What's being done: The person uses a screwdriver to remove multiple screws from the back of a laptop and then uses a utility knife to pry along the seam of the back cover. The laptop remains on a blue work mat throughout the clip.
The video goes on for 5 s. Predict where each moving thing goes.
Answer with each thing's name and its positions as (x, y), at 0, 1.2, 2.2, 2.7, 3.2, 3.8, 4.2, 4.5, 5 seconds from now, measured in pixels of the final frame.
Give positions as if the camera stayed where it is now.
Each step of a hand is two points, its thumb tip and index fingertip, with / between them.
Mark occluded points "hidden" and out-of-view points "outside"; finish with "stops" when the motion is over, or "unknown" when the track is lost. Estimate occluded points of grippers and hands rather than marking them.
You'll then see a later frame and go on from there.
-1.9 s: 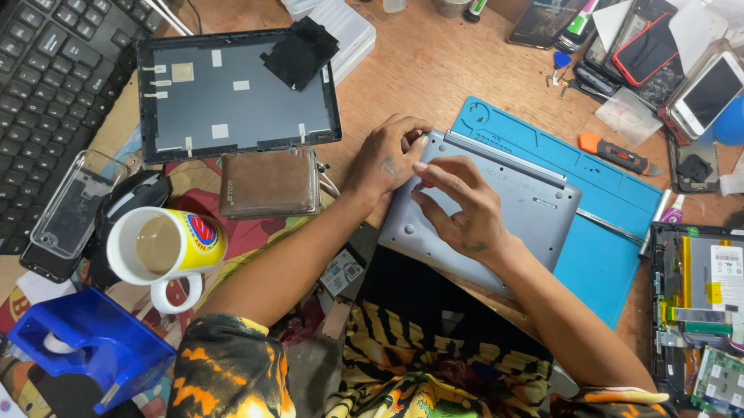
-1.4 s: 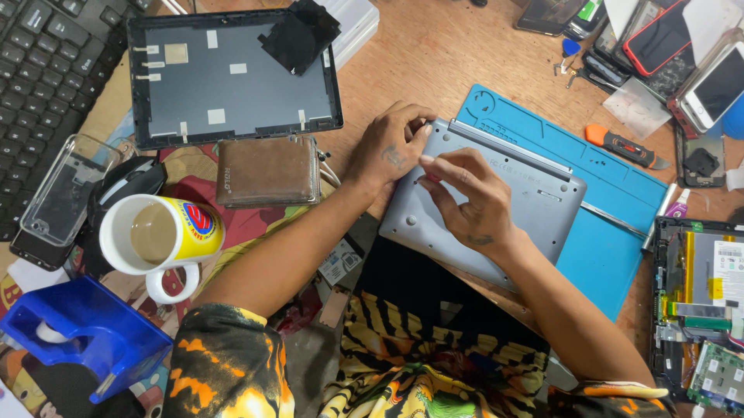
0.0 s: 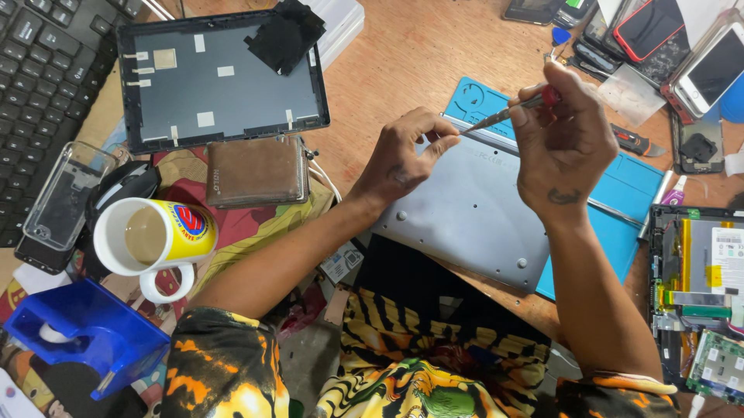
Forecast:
small silver screwdriver with red cap: (514, 111) (539, 198) (608, 233) (615, 245) (606, 242) (596, 249) (589, 245) (592, 244) (597, 246)
left hand: (456, 140)/(453, 134) (423, 151)/(437, 134) (405, 143)/(425, 127) stops
right hand: (517, 108)/(552, 76) (536, 195)/(564, 168) (611, 236)/(650, 221) (611, 247)/(646, 232) (597, 243)/(634, 227) (583, 248)/(619, 233) (571, 243)/(604, 229) (571, 247)/(610, 231) (576, 249)/(619, 233)

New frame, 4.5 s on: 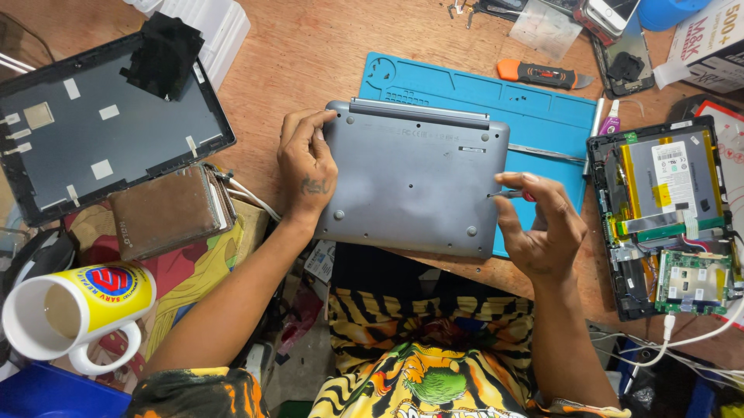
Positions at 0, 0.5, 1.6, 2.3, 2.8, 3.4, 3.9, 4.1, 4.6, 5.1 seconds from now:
small silver screwdriver with red cap: (513, 194) (517, 194) (520, 190) (523, 191) (521, 194) (525, 191) (529, 192) (534, 194) (533, 193) (516, 205)
left hand: (316, 132)/(332, 116) (317, 131)/(333, 116) (321, 130)/(337, 118) (324, 129)/(339, 118) (326, 129)/(340, 118) (389, 193)/(406, 175) (395, 196)/(411, 181) (396, 198)/(411, 182) (398, 198)/(411, 182) (434, 221)/(435, 192)
right hand: (498, 200)/(524, 177) (501, 202)/(531, 178) (520, 194)/(545, 170) (525, 194)/(547, 171) (513, 197)/(542, 175) (528, 190)/(551, 171) (529, 193)/(559, 172) (538, 194)/(571, 173) (535, 193)/(565, 172) (525, 208)/(568, 190)

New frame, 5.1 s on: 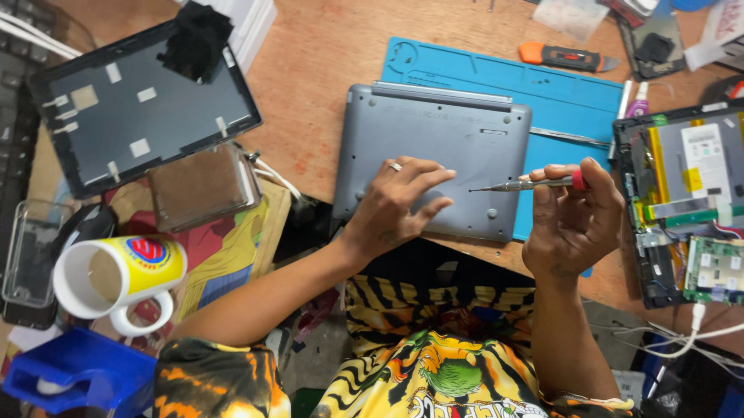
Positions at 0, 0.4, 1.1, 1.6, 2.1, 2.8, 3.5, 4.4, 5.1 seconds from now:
small silver screwdriver with red cap: (530, 185) (510, 182) (580, 179) (583, 184) (558, 226) (527, 232) (528, 236) (520, 238) (521, 239)
left hand: (448, 201)/(449, 173) (449, 197)/(440, 191) (377, 53)/(390, 42) (394, 52)/(388, 54) (454, 157)/(454, 144) (459, 238)/(468, 197) stops
right hand: (539, 188)/(583, 168) (520, 185)/(564, 165) (590, 181)/(641, 168) (594, 188)/(644, 175) (560, 228)/(598, 213) (529, 232)/(554, 219) (517, 240)/(544, 226) (520, 239)/(535, 227) (518, 242)/(536, 232)

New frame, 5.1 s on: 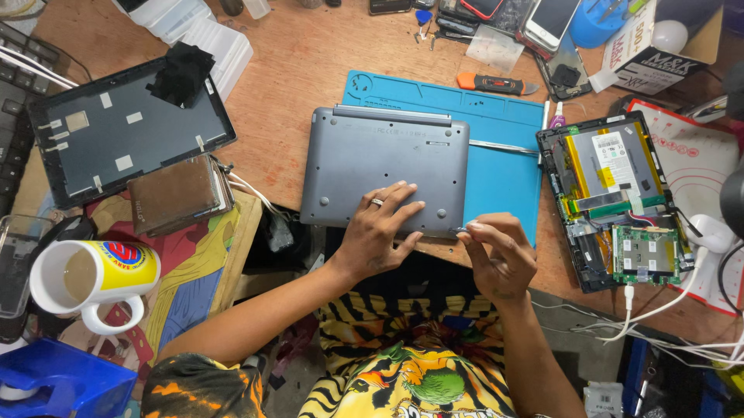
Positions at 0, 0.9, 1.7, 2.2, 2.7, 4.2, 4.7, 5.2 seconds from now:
small silver screwdriver with red cap: (463, 231) (470, 225) (479, 226) (479, 226) (471, 231) (467, 224) (466, 226) (478, 217)
right hand: (462, 235)/(473, 222) (467, 228)/(482, 211) (480, 228)/(496, 209) (480, 226)/(495, 209) (461, 234)/(477, 221) (462, 236)/(485, 218) (458, 234)/(486, 216) (480, 222)/(506, 203)

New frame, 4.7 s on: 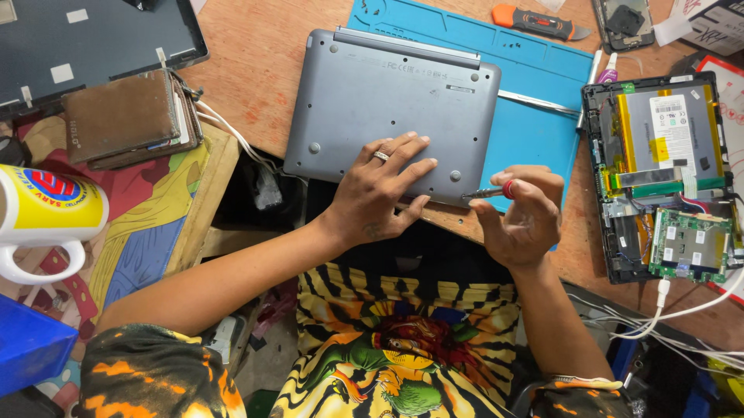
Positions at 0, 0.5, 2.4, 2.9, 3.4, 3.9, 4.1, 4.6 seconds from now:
small silver screwdriver with red cap: (489, 193) (504, 183) (536, 181) (477, 188) (466, 179) stops
left hand: (422, 199)/(432, 163) (424, 198)/(432, 161) outside (422, 204)/(434, 161) stops
right hand: (477, 202)/(518, 181) (505, 190)/(544, 167) (537, 186)/(589, 168) (475, 193)/(505, 179) (461, 184)/(489, 167) (457, 189)/(483, 170) (456, 187)/(486, 172) (460, 185)/(489, 168)

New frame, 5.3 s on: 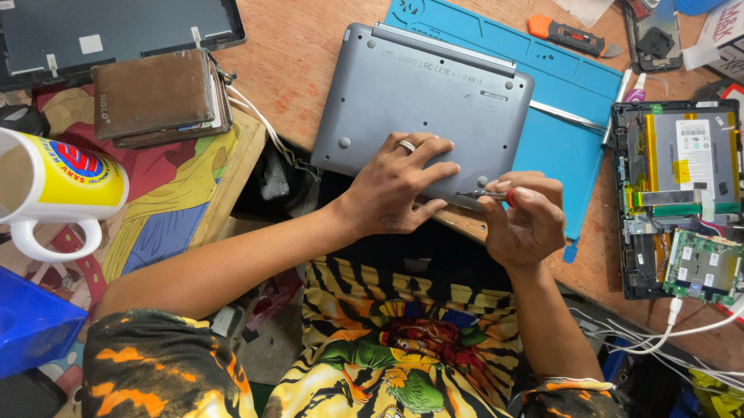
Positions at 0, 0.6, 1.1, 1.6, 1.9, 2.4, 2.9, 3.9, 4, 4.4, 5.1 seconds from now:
small silver screwdriver with red cap: (486, 195) (487, 190) (491, 190) (494, 185) (494, 185) (489, 187) (492, 185) (485, 188) (491, 182) (497, 171) (504, 177)
left hand: (439, 207)/(454, 169) (438, 206)/(454, 167) (439, 205)/(454, 167) (438, 206)/(455, 167) (437, 205)/(454, 167) (439, 204)/(455, 167) (438, 205)/(454, 168) (457, 202)/(466, 183) (461, 199)/(478, 178) (470, 194)/(476, 177) (474, 193)/(475, 182)
right hand: (481, 199)/(518, 187) (479, 199)/(518, 179) (487, 193)/(524, 181) (490, 195)/(527, 178) (493, 194)/(528, 175) (474, 199)/(518, 174) (482, 192)/(525, 170) (481, 194)/(504, 179) (485, 190)/(505, 174) (488, 192)/(510, 169) (497, 186)/(530, 166)

